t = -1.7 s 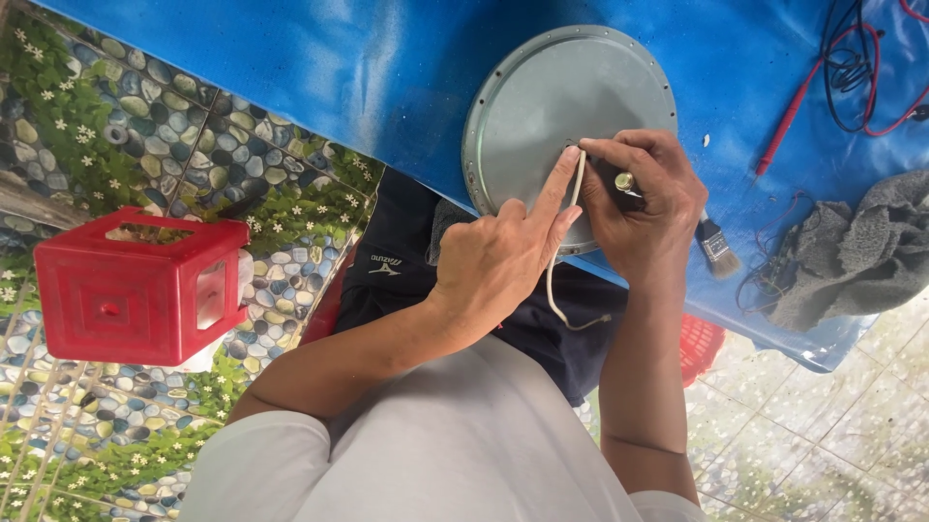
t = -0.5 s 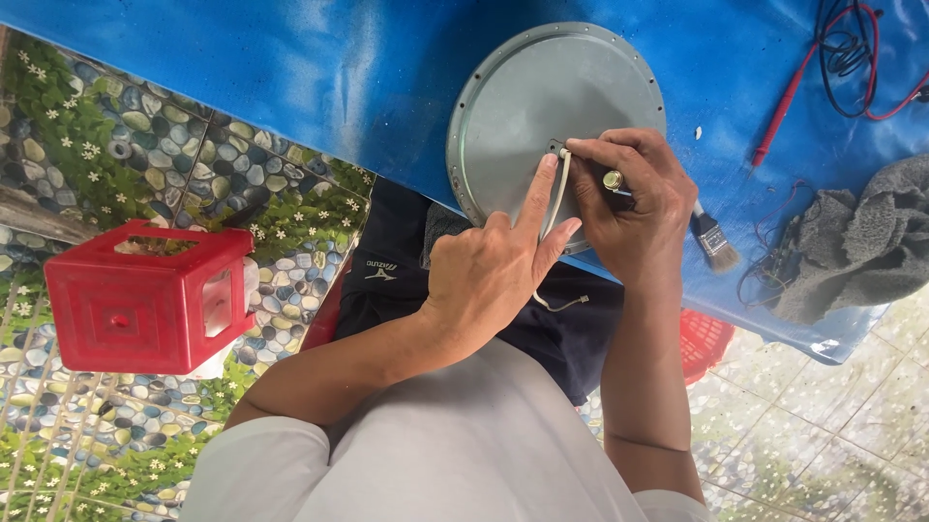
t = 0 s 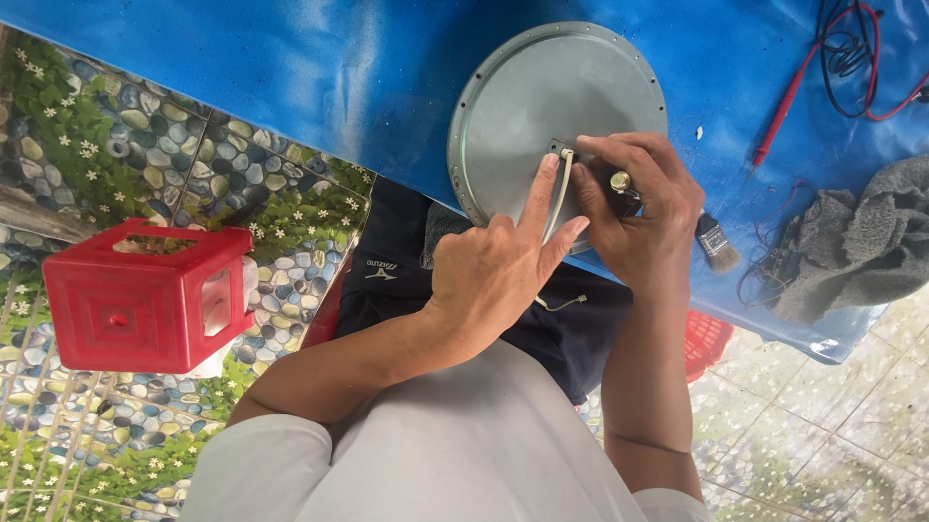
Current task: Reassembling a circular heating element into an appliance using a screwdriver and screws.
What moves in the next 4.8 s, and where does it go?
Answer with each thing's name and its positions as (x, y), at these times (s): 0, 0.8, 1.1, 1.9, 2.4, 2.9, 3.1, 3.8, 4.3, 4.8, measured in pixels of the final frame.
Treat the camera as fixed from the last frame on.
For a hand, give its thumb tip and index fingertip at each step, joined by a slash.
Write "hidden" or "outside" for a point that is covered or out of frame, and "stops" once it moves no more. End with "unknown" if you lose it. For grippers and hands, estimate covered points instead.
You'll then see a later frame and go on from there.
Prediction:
screwdriver with metal cap: (623, 190) outside outside outside outside (626, 109) (611, 105) (599, 109) (592, 113) (586, 110)
left hand: (584, 229)/(550, 158) (557, 214)/(554, 159) (545, 211)/(557, 159) (548, 217)/(553, 159) (549, 211)/(550, 157) (541, 225)/(553, 159) (540, 226)/(551, 160) (538, 231)/(550, 163) (540, 228)/(550, 160) (533, 233)/(551, 163)
right hand: (580, 161)/(582, 144) (912, 128)/(918, 108) (919, 26)/(924, 18) outside outside/(899, 6) (586, 128)/(578, 127) (572, 127)/(565, 124) (565, 139)/(560, 131) (555, 141)/(568, 152) (541, 156)/(566, 152)

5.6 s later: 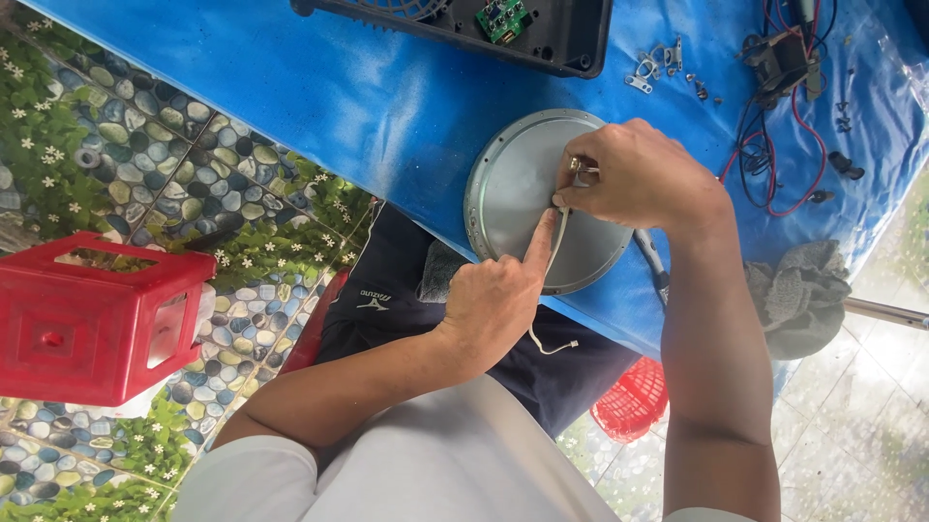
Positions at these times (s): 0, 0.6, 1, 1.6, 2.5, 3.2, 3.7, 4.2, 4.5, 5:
screwdriver with metal cap: (582, 171) (619, 167) (628, 217) (610, 228) (617, 226) (615, 224) (603, 209) (602, 214) (606, 213) (613, 220)
right hand: (566, 196)/(568, 193) (596, 172)/(576, 169) (637, 227)/(630, 212) (603, 233)/(602, 223) (605, 228)/(604, 221) (605, 230)/(605, 219) (600, 216)/(619, 175) (583, 212)/(594, 175) (593, 213)/(593, 180) (605, 229)/(598, 208)

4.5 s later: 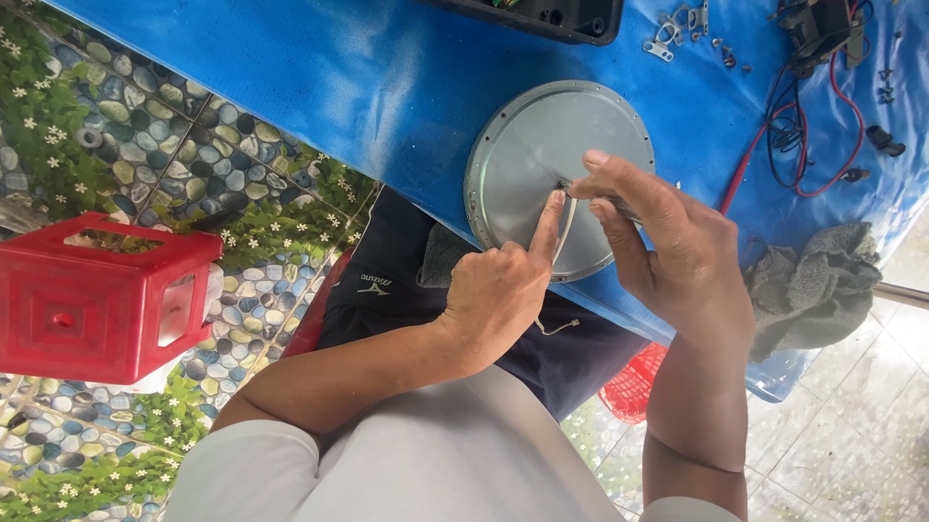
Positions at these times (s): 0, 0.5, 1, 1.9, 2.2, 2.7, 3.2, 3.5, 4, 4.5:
screwdriver with metal cap: (613, 200) (621, 208) (621, 200) (640, 194) (648, 199) (608, 191) (599, 197) (629, 189) (633, 195) (626, 205)
small dark screw: (562, 184) (563, 185) (563, 186) (563, 184) (564, 184) (566, 185) (564, 184) (562, 187) (569, 198) (567, 211)
left hand: (519, 259)/(558, 197) (516, 262)/(558, 198) (515, 261)/(558, 198) (526, 258)/(557, 199) (526, 256)/(556, 199) (539, 249)/(558, 198) (515, 261)/(557, 196) (548, 248)/(559, 197) (511, 244)/(518, 192) (436, 151)/(410, 93)
right hand: (599, 200)/(599, 164) (612, 217)/(604, 194) (602, 200)/(611, 177) (623, 190)/(615, 172) (630, 202)/(620, 201) (619, 194)/(626, 217) (625, 214)/(689, 250) (625, 211)/(613, 201) (603, 180)/(649, 134) (626, 194)/(657, 147)

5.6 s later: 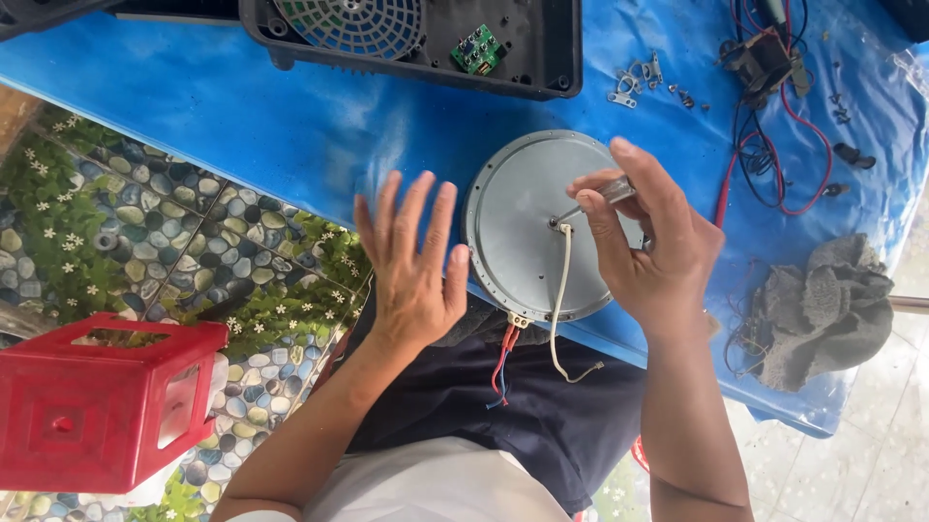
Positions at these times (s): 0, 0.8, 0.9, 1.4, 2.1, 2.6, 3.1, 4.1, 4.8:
round grey heating element with wires: (553, 226) (553, 226) (553, 226) (553, 226) (553, 226) (553, 226) (550, 224) (540, 224) (532, 224)
screwdriver with metal cap: (601, 199) (602, 207) (606, 205) (602, 203) (620, 203) (668, 328) (551, 378) (552, 334) (543, 331)
small dark screw: (553, 223) (557, 221) (558, 222) (560, 221) (561, 227) (574, 236) stops
left hand: (465, 249)/(448, 187) (507, 262)/(498, 201) (506, 262)/(496, 201) (504, 262)/(495, 201) (502, 267)/(499, 204) (506, 266)/(491, 202) (506, 273)/(482, 206) (467, 315)/(480, 331) (481, 299)/(515, 314)
right hand: (586, 194)/(622, 151) (594, 215)/(602, 182) (609, 206)/(617, 182) (588, 204)/(597, 179) (604, 198)/(621, 172) (627, 314)/(628, 301) (523, 368)/(517, 362) (553, 326)/(519, 332) (540, 315)/(504, 335)

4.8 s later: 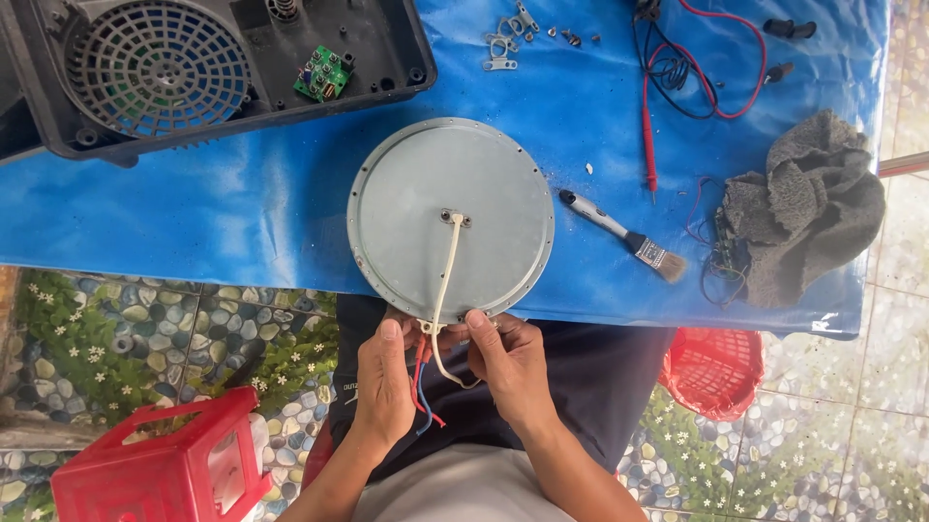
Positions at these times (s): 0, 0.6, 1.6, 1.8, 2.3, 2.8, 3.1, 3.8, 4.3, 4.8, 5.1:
round grey heating element with wires: (450, 220) (455, 236) (454, 237) (454, 238) (454, 234) (453, 234) (467, 259) (487, 249) (486, 256) stops
screwdriver with metal cap: (483, 328) (499, 338) (458, 427) (451, 431) (586, 318) (565, 231) (580, 280) (572, 67) (518, 30) (444, 112) (452, 116)
small metal mounting bracket: (499, 55) (499, 55) (499, 55) (499, 55) (499, 55) (499, 55) (499, 55) (499, 55) (498, 44) (435, 150) (442, 159)
left hand: (390, 323)/(448, 320) (425, 318)/(439, 313) (413, 340)/(475, 381) (421, 346)/(462, 380) (368, 338)/(378, 318) (379, 279)/(350, 242) (373, 259)/(374, 230) (418, 224)/(398, 185) (417, 209)/(413, 185) (394, 217)/(388, 164) (402, 217)/(396, 169)
right hand: (472, 314)/(448, 342) (483, 329)/(459, 356) (429, 425)/(441, 423) (426, 426)/(437, 424) (549, 313)/(555, 294) (535, 211)/(550, 201) (552, 261)/(563, 272) (541, 66)/(543, 49) (506, 45)/(501, 27) (424, 133)/(412, 126) (432, 140)/(421, 140)

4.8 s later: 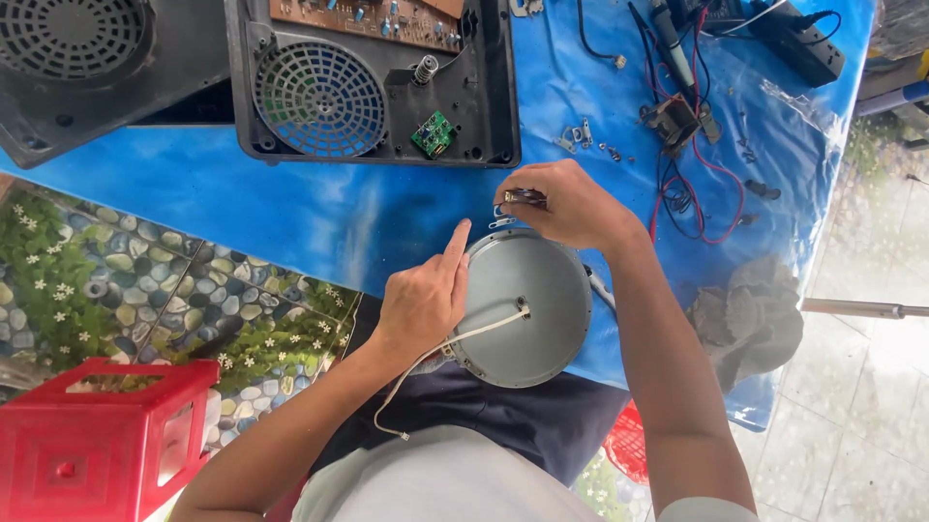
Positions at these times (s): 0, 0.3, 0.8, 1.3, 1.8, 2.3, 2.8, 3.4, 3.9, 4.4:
screwdriver with metal cap: (524, 197) (527, 201) (520, 209) (521, 210) (524, 207) (532, 217) (543, 214) (554, 216) (548, 212) (547, 211)
left hand: (464, 262)/(470, 221) (467, 262)/(471, 224) (470, 264)/(481, 228) (482, 260)/(493, 223) (481, 264)/(501, 222) (486, 263)/(501, 228) stops
right hand: (504, 207)/(496, 199) (508, 213)/(497, 210) (503, 222)/(497, 219) (503, 222)/(497, 220) (502, 220)/(501, 208) (510, 241)/(504, 228) (516, 240)/(510, 233) stops

